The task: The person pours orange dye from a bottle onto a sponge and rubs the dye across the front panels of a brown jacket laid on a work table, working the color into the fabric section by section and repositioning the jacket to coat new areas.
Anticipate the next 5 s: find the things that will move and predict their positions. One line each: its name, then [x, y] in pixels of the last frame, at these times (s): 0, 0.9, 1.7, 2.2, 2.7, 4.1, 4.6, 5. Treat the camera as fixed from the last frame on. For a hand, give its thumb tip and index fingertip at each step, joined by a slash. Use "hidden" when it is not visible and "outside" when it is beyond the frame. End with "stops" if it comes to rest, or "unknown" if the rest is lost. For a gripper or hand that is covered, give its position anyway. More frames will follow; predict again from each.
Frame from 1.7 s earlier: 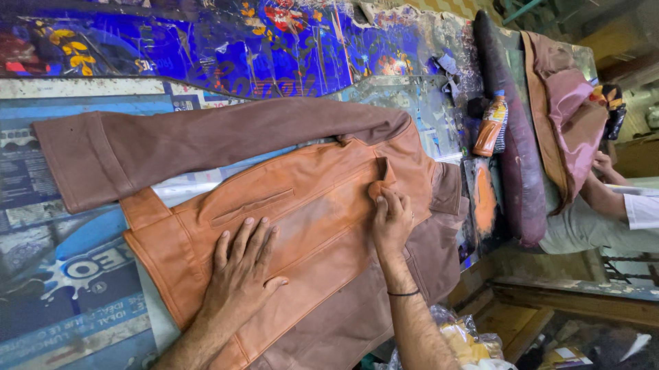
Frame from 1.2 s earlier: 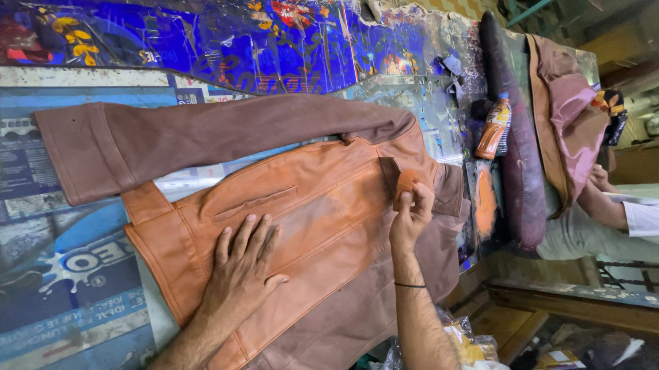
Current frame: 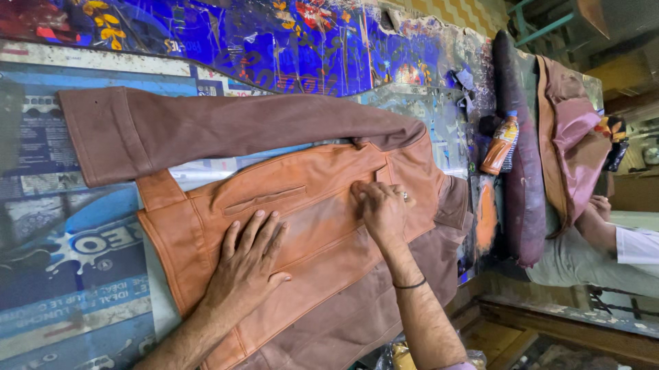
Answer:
orange dye sponge: [359, 191] [339, 201] [320, 208] [357, 187] [355, 187] [334, 204] [349, 223] [338, 189]
left hand: [290, 281]/[284, 222] [289, 274]/[283, 223] [289, 275]/[282, 222] [290, 274]/[282, 222] [288, 276]/[281, 222] [280, 279]/[275, 224] [272, 273]/[267, 220] [256, 278]/[246, 228]
right hand: [369, 191]/[366, 185] [334, 218]/[334, 204] [327, 213]/[322, 200] [355, 195]/[356, 186] [358, 199]/[352, 188] [344, 215]/[338, 205] [353, 235]/[348, 225] [336, 201]/[329, 194]

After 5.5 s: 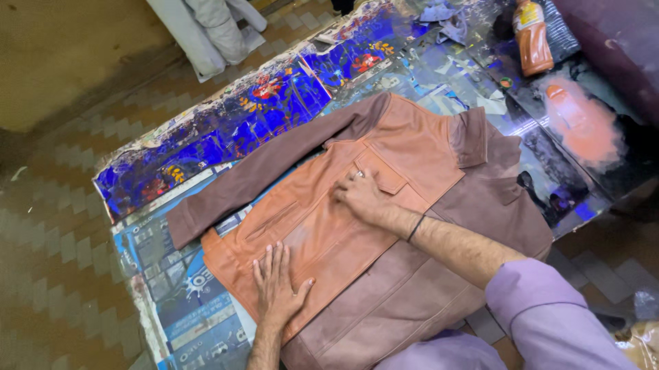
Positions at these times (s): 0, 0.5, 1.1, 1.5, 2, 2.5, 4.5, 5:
orange dye sponge: [338, 192] [358, 205] [394, 210] [392, 219] [372, 197] [373, 157] [597, 134] [594, 139]
left hand: [312, 281]/[285, 246] [304, 280]/[276, 247] [340, 183]/[340, 165] [355, 167]/[352, 147] [369, 113]/[372, 120] [376, 105]/[381, 115] [322, 294]/[307, 282] [346, 291]/[335, 279]
right hand: [346, 204]/[338, 203] [362, 214]/[356, 213] [403, 215]/[397, 206] [402, 228]/[396, 216] [381, 201]/[372, 193] [383, 159]/[374, 154] [594, 138]/[591, 133] [587, 138]/[589, 132]

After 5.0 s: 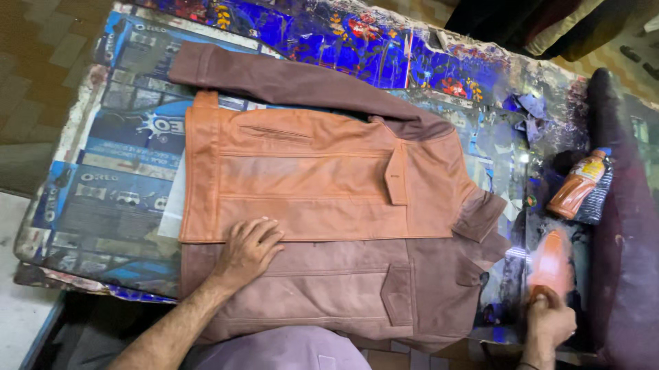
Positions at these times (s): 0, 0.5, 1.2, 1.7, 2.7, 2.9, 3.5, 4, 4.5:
orange dye sponge: [542, 296] [359, 260] [329, 180] [271, 195] [281, 179] [257, 185] [278, 213] [356, 194] [328, 182]
left hand: [281, 250]/[280, 233] [274, 234]/[278, 224] [261, 216]/[261, 165] [259, 227]/[259, 173] [237, 231]/[231, 170] [236, 231]/[231, 172] [236, 232]/[231, 176] stops
right hand: [539, 292]/[544, 289] [376, 268]/[372, 250] [322, 198]/[314, 186] [286, 208]/[276, 193] [270, 199]/[263, 185] [260, 198]/[252, 185] [292, 230]/[286, 217] [356, 210]/[348, 197] [321, 193]/[320, 180]

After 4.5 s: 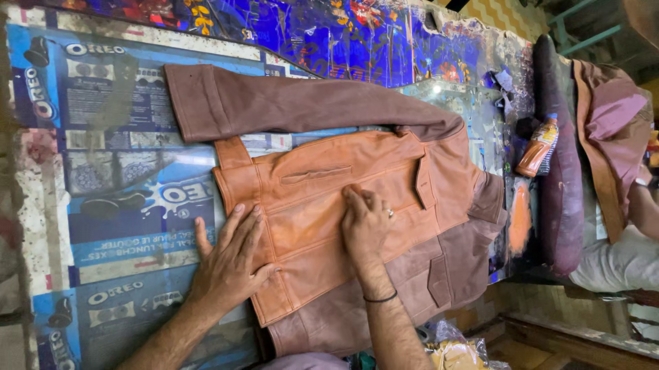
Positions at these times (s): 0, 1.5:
orange dye sponge: [352, 192] [299, 210]
right hand: [348, 205]/[342, 192] [301, 225]/[297, 208]

